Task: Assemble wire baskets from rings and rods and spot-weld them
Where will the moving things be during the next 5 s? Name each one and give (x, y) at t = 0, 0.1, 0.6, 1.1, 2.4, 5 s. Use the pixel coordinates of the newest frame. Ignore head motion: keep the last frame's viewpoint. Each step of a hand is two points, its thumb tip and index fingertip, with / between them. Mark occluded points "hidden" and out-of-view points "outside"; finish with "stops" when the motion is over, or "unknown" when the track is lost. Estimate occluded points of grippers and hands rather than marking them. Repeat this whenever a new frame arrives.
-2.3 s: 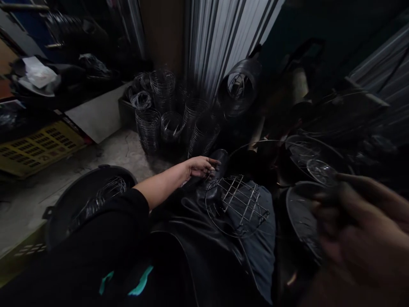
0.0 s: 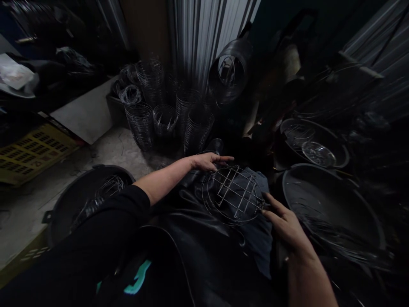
round wire basket: (235, 193) (234, 194) (235, 193) (240, 197) (237, 192) (243, 173)
left hand: (213, 173)/(233, 159) (212, 173)/(233, 161) (208, 194)/(227, 165) (232, 199)/(251, 201) (226, 164)/(237, 156) (209, 81)/(212, 73)
right hand: (262, 208)/(261, 194) (262, 210)/(260, 195) (246, 214)/(259, 193) (289, 197)/(264, 184) unknown

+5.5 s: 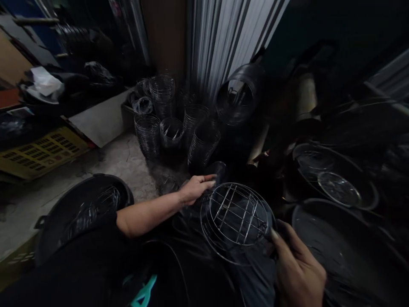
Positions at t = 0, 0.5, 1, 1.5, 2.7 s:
thin wire ring: (237, 224) (238, 223) (237, 220) (236, 219) (230, 219)
left hand: (216, 182)/(217, 177) (227, 181)/(228, 177) (225, 180)/(228, 178) (222, 194)/(231, 178) (218, 194)/(228, 174)

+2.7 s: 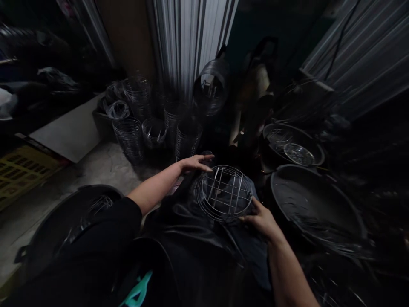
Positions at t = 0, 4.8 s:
right hand: (241, 216)/(248, 194) (260, 204)/(256, 201)

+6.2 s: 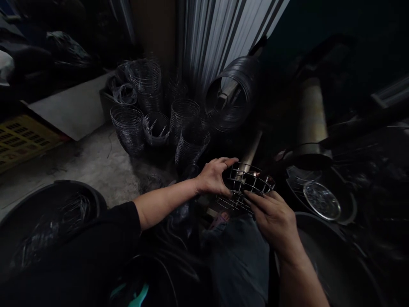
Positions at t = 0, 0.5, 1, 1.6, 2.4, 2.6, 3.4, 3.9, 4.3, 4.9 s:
round wire basket: (246, 188) (248, 183) (250, 174) (228, 200) (241, 197) (244, 191) (246, 182) (245, 179) (223, 204) (229, 214)
left hand: (234, 198)/(239, 161) (238, 188)/(241, 153) (236, 181)/(235, 145) (208, 206)/(213, 170) (225, 207)/(228, 170) (230, 200)/(230, 164) (236, 186)/(233, 154) (227, 190)/(219, 159) (204, 211)/(211, 174) (215, 223)/(221, 184)
right hand: (251, 199)/(244, 193) (253, 187)/(248, 182) (258, 209)/(258, 199) (227, 249)/(221, 238) (246, 215)/(238, 206) (251, 204)/(244, 196) (263, 191)/(265, 181) (242, 225)/(241, 207) (241, 242)/(238, 223) (223, 253)/(219, 236)

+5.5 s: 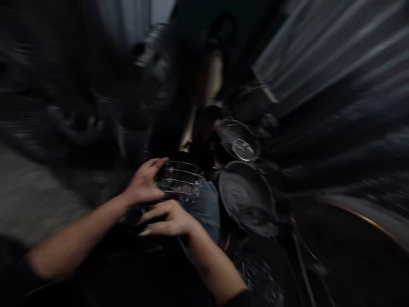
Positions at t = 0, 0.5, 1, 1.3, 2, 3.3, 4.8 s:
round wire basket: (181, 181) (183, 181) (182, 183) (180, 183) (183, 187) (186, 157) (175, 179)
left hand: (170, 188)/(169, 159) (172, 180)/(171, 159) (167, 179)/(166, 159) (167, 181)/(163, 159) (174, 198)/(172, 163) (179, 167)/(175, 138) (166, 194)/(167, 158)
right hand: (143, 238)/(138, 230) (156, 223)/(152, 219) (194, 220)/(183, 201) (197, 224)/(189, 206) (199, 231)/(195, 223) (190, 162)/(185, 161) (172, 194)/(168, 195)

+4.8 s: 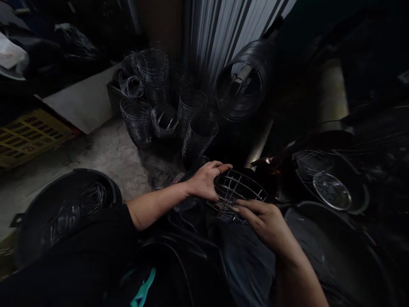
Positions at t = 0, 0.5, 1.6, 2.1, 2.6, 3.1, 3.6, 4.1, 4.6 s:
round wire basket: (240, 193) (252, 184) (258, 167) (255, 165) (245, 185) (257, 176) (260, 173) (260, 165) (256, 163)
left hand: (223, 203)/(233, 167) (236, 193)/(242, 159) (246, 171)/(249, 141) (238, 173)/(231, 149) (238, 197)/(238, 158) (247, 186)/(247, 150) (251, 180)/(249, 146) (257, 170)/(252, 138) (237, 173)/(230, 149)
right hand: (237, 207)/(230, 206) (256, 199)/(247, 191) (280, 173)/(283, 165) (253, 206)/(252, 190) (245, 202)/(241, 189) (258, 190)/(251, 182) (263, 179)/(256, 173) (283, 178)/(288, 168) (246, 218)/(246, 199)

